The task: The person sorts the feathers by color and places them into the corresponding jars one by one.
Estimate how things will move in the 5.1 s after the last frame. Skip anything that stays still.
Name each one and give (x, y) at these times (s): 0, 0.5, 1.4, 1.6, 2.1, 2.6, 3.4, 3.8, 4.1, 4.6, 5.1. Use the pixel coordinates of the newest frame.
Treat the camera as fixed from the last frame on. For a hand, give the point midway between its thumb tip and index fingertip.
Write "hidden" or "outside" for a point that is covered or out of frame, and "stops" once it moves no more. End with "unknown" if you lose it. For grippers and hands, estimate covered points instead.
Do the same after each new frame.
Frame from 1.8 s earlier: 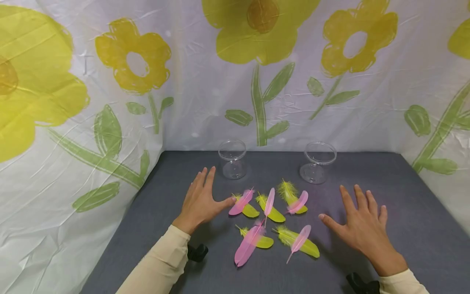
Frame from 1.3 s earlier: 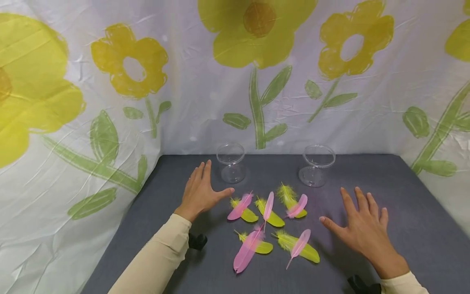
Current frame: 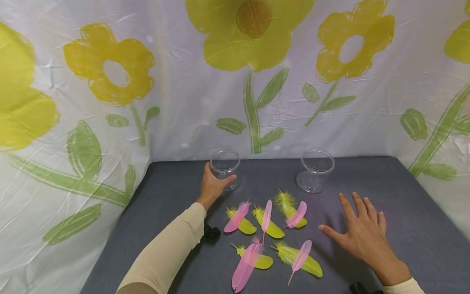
clear glass jar: (225, 169) (226, 169) (209, 184) (203, 190) (196, 210) (195, 219) (197, 226) stops
small curved pink feather: (297, 215) (297, 215) (297, 215) (297, 215) (297, 215) (297, 215) (297, 215) (298, 216) (297, 216) (306, 208) (287, 192)
left hand: (218, 167) (221, 166) (202, 182) (198, 189) (190, 209) (189, 219) (191, 225) stops
right hand: (325, 210) (324, 210) (325, 210) (325, 209) (327, 200) (317, 192) (301, 199) (299, 204) (300, 204) (308, 191) (290, 174)

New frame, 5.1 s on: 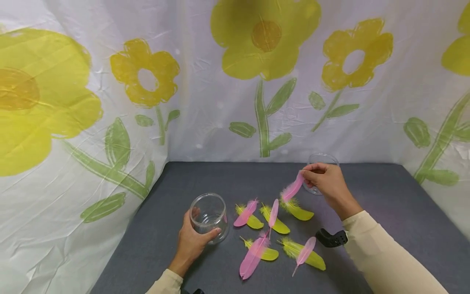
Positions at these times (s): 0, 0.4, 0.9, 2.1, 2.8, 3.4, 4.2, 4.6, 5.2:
small curved pink feather: (293, 188) (258, 179) (217, 194) (220, 221) stops
right hand: (296, 172) (263, 162) (221, 176) (215, 193) (258, 169) (272, 181) (271, 194) (271, 198) (275, 192)

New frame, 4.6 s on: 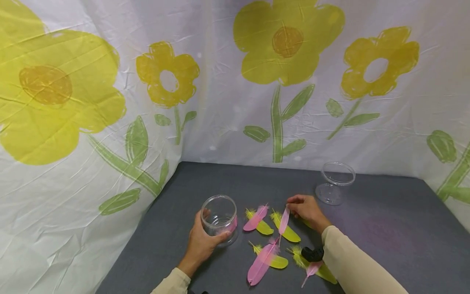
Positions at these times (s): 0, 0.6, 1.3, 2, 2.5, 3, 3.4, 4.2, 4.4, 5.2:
narrow pale pink feather: (284, 220) (288, 217) (281, 193) (249, 183) (232, 193) (228, 211) stops
right hand: (282, 204) (287, 198) (282, 174) (252, 162) (234, 174) (227, 193) (226, 200) (247, 173) (258, 167) (264, 187)

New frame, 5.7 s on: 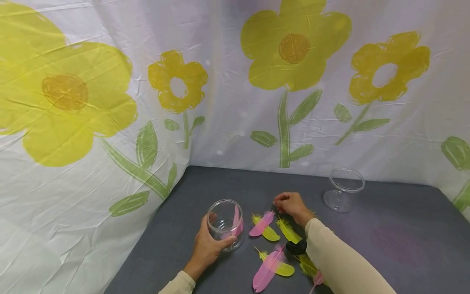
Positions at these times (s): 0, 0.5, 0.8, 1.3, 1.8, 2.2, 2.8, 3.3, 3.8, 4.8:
fluffy pink feather: (261, 225) (262, 225) (263, 222) (265, 205) (241, 195) (226, 209) (233, 225) (236, 228) hidden hidden
right hand: (270, 201) (268, 205) (271, 200) (274, 181) (256, 169) (240, 182) (229, 203) (231, 203) (251, 189) (283, 210)

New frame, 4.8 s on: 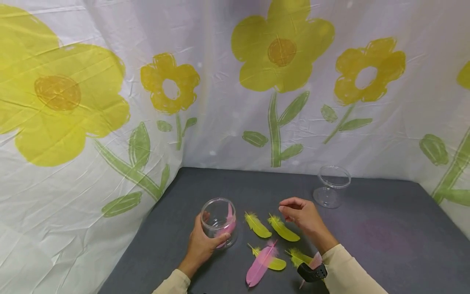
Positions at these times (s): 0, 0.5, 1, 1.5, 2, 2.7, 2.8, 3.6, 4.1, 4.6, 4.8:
large pink feather: (261, 264) (261, 264) (260, 265) (261, 255) (256, 221) (237, 205) (234, 206) (227, 223) stops
right hand: (275, 206) (271, 228) (269, 239) (273, 228) (273, 199) (253, 185) (250, 186) (227, 203) (229, 204) (270, 189) (292, 189)

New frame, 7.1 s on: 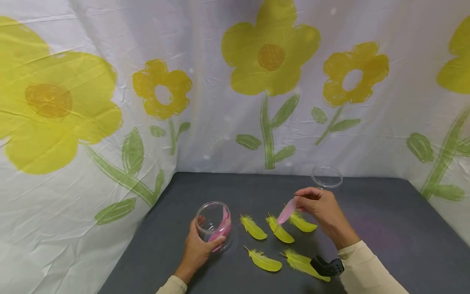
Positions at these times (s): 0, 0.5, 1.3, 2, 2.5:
clear glass jar: (214, 226) (214, 227) (214, 227) (213, 226) (213, 216)
pale pink long-quilled feather: (286, 212) (243, 195) (213, 211) (221, 222) (221, 212)
left hand: (209, 225) (209, 225) (209, 225) (209, 225) (209, 215)
right hand: (289, 196) (248, 179) (214, 196) (211, 203) (226, 198)

